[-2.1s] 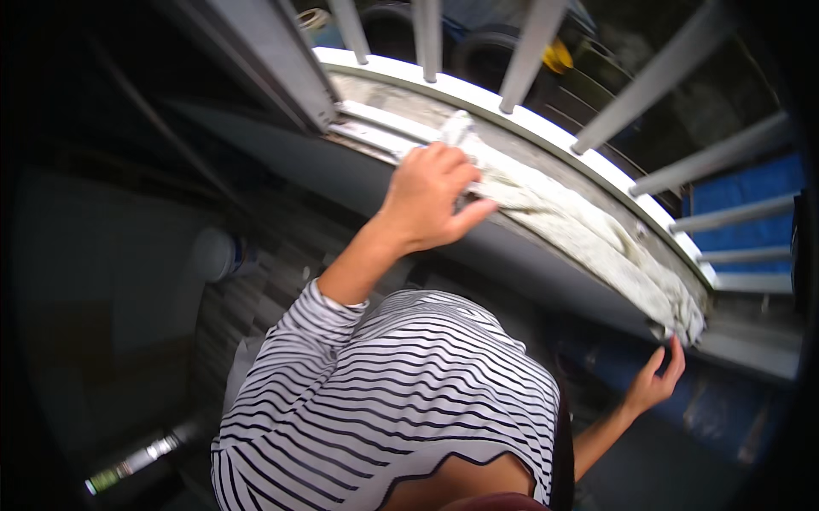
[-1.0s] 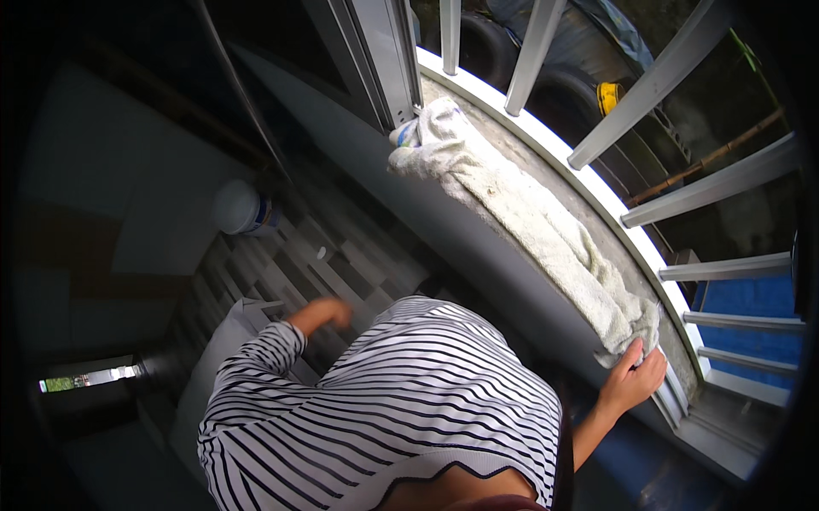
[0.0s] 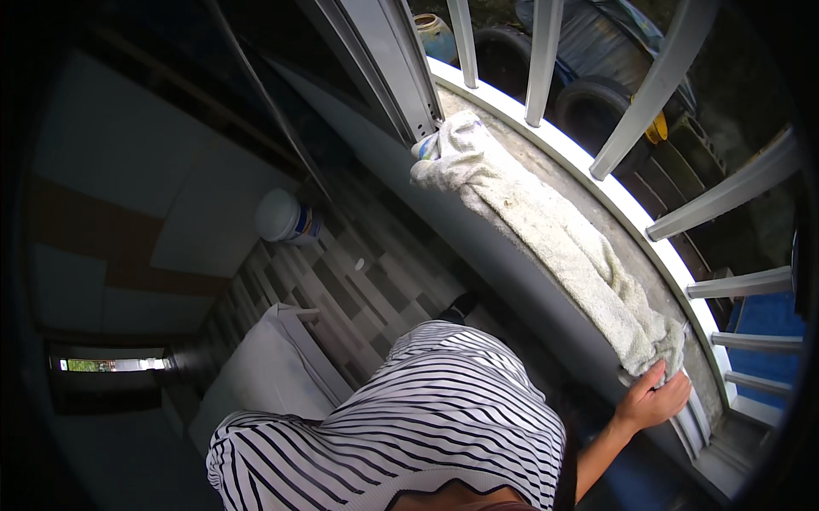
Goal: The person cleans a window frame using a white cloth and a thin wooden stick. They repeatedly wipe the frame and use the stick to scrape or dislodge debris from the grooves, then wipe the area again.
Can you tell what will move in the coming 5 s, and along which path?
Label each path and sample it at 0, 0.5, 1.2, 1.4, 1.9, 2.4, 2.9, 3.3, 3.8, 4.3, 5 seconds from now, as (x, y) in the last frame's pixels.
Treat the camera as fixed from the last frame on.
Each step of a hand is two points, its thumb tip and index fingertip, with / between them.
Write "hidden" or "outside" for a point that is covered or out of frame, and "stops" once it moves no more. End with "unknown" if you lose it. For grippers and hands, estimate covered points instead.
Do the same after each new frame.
white cloth: (553, 233) (551, 237) (579, 264) (579, 264) (591, 281) (594, 283) (640, 345) (655, 370) (643, 341) (635, 345) (637, 347)
thin wooden stick: hidden hidden (586, 336) (650, 388) (673, 421) (663, 411) (689, 500) (651, 500) outside (681, 506) (673, 489)
left hand: (359, 385)/(352, 386) (293, 371)/(283, 371) (585, 354)/(581, 338) (574, 377)/(577, 363) (543, 231)/(537, 215) (541, 240)/(543, 228) (581, 372)/(627, 357) (593, 325)/(616, 326) (513, 195)/(519, 193) (550, 278)/(564, 283) (555, 283)/(568, 282)
right hand: (663, 361)/(675, 368) (656, 358)/(670, 364) (619, 422)/(640, 409) (596, 397)/(615, 360) (672, 444)/(680, 419) (634, 366)/(638, 358) (692, 450)/(690, 441) (669, 444)/(672, 443) (680, 483)/(689, 472) (697, 470)/(693, 471) (688, 453)/(683, 454)

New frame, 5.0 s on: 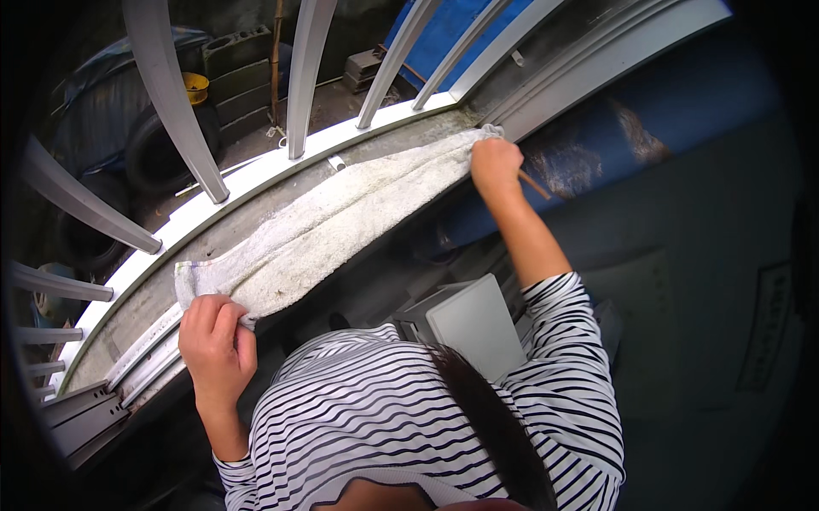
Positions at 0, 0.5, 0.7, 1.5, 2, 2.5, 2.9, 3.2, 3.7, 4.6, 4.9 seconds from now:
white cloth: (335, 220) (337, 217) (346, 207) (474, 148) (441, 169) (415, 180) (415, 182) (434, 165) (426, 165) (424, 163) (432, 159)
thin wooden stick: (518, 171) (498, 192) (487, 203) (527, 172) (553, 153) (510, 105) (525, 110) (541, 101) (533, 109) (529, 112) (551, 94)
left hand: (237, 329)/(236, 318) (246, 316)/(234, 306) (256, 322)/(242, 314) (312, 260)/(334, 230) (296, 266)/(315, 239) (271, 283)/(284, 256) (281, 282)/(289, 267) (287, 275)/(293, 257) (276, 272)/(284, 255) (278, 269)/(288, 252) (279, 264)/(289, 246)
right hand: (483, 154)/(482, 159) (471, 181)/(465, 169) (487, 158)/(485, 145) (633, 69)/(635, 47) (578, 97)/(580, 87) (564, 73)/(556, 72) (584, 80)/(571, 80) (607, 71)/(589, 71) (594, 76)/(579, 77) (589, 75)/(577, 77) (614, 69)/(602, 70)

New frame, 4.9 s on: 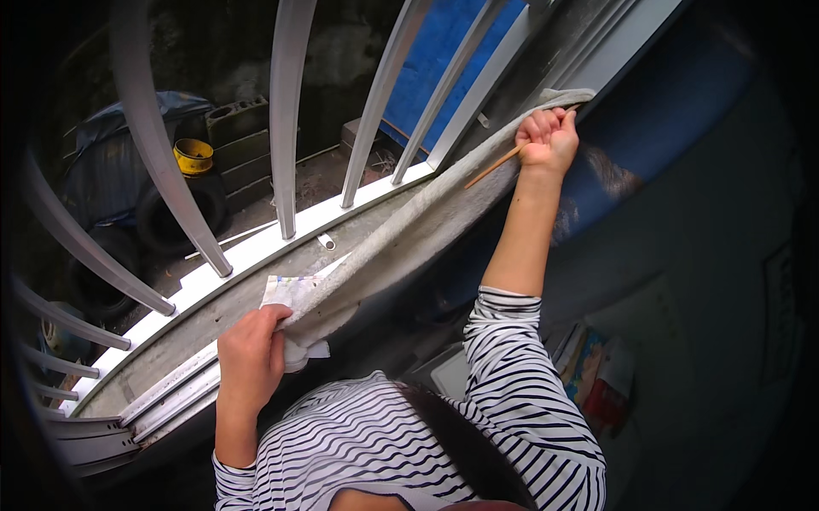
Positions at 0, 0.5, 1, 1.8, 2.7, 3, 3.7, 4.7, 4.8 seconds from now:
white cloth: (407, 233) (410, 236) (412, 237) (364, 269) (355, 261) (376, 253) (364, 265) (358, 271) (356, 271)
thin wooden stick: (517, 151) (509, 166) (509, 174) (466, 253) (434, 231) (475, 209) (454, 230) (467, 237) (467, 236)
left hand: (277, 330)/(285, 315) (278, 325)/(287, 310) (282, 330)/(291, 315) (255, 346)/(261, 329) (255, 350)/(261, 332) (256, 350)/(262, 332) (259, 354)/(263, 335) (268, 351)/(271, 334) (268, 351)/(271, 334)
right hand: (574, 111)/(561, 116) (565, 118)/(553, 126) (561, 124)/(551, 132) (483, 197)/(475, 210) (457, 176)/(452, 186) (500, 157)/(489, 168) (470, 183)/(468, 188) stops

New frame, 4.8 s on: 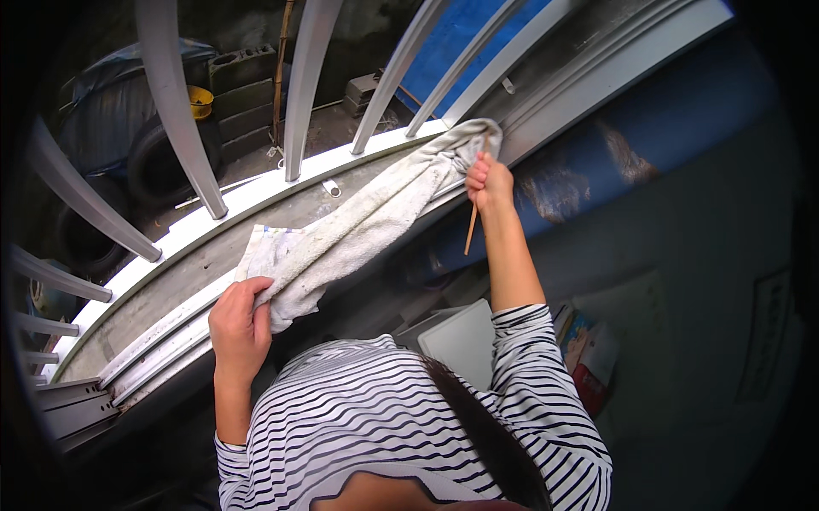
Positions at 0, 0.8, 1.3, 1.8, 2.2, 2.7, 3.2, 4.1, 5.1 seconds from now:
white cloth: (361, 224) (375, 214) (494, 90) (493, 86) (393, 194) (356, 226) (376, 228) (334, 250) (355, 239)
thin wooden stick: (476, 201) (518, 170) (634, 47) (606, 36) (520, 162) (491, 216) (493, 226) (497, 249) (515, 218)
left hand: (260, 304)/(265, 286) (261, 304)/(265, 287) (338, 230)/(361, 203) (323, 211)/(350, 179) (232, 309)/(243, 288) (209, 322)/(216, 303) (235, 302)/(244, 284) (215, 295)/(215, 277) (204, 297)/(202, 279)
right hand: (487, 150)/(481, 153) (524, 122)/(516, 119) (652, 6)/(638, 1) (633, 1)/outside (540, 103)/(527, 111) (496, 164)/(486, 164) (521, 171)/(520, 141) (441, 219)/(435, 205) (466, 190)/(468, 194)

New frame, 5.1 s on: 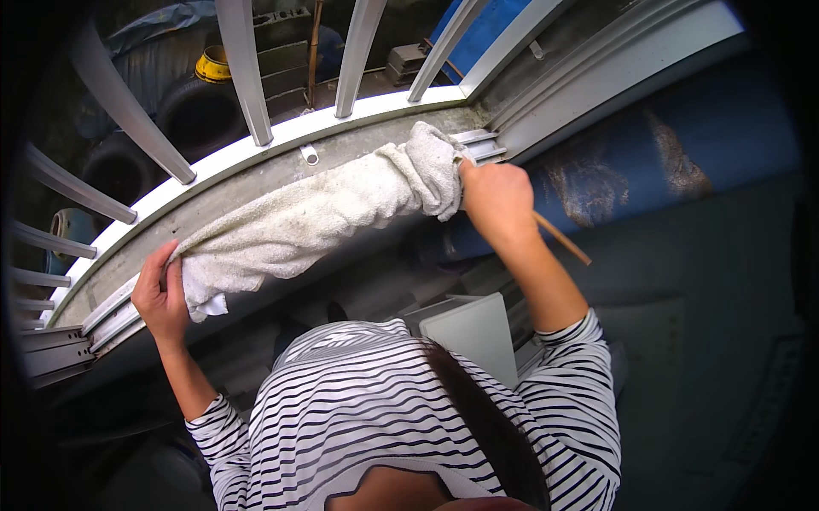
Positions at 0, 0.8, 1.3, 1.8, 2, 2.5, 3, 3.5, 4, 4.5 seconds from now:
white cloth: (322, 215) (324, 217) (233, 257) (148, 304) (143, 296) (243, 220) (269, 212) (267, 216) (281, 213) (287, 209)
thin wooden stick: (527, 212) (555, 187) (382, 270) (428, 243) (498, 240) (572, 256) (537, 203) (482, 232) (497, 182) hidden
right hand: (471, 171)/(475, 176) (503, 157)/(506, 162) (317, 244)/(302, 221) (370, 215)/(350, 196) (445, 178)/(424, 143) (545, 201)/(540, 185) (501, 163)/(497, 159) (422, 185)/(428, 186) (451, 177)/(451, 173) (465, 166)/(466, 162)

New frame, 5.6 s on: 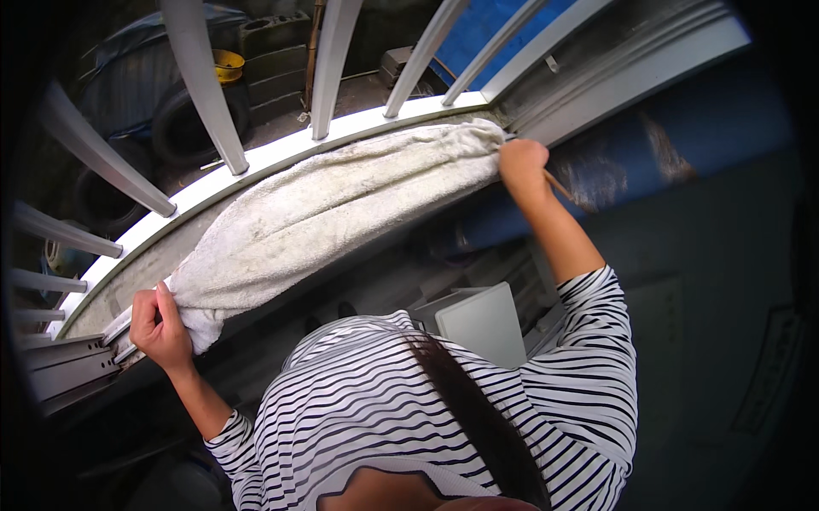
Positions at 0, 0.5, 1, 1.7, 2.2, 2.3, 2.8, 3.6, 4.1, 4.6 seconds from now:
white cloth: (330, 204) (330, 210) (333, 210) (317, 219) (289, 223) (271, 234) (194, 287) (221, 279) (208, 282) (139, 324)
thin wooden stick: (540, 170) (558, 180) (525, 168) (504, 229) (552, 179) (544, 191) (356, 252) (482, 180) (406, 193) (196, 252)
left hand: (159, 283)/(166, 305) (158, 284)/(166, 303) (215, 300)/(189, 293) (174, 306)/(169, 284) (145, 306)/(141, 288) (152, 302)/(146, 284) (143, 345)/(137, 333) (147, 323)/(141, 328) (127, 328)/(130, 328) (145, 332)/(116, 328)
right hand: (513, 154)/(514, 158) (517, 156)/(518, 161) (484, 160)/(485, 163) (446, 195)/(444, 191) (496, 159)/(493, 157) (485, 170)/(478, 163) (279, 259)/(261, 248) (414, 185)/(396, 182) (342, 213)/(317, 214) (162, 300)/(158, 298)

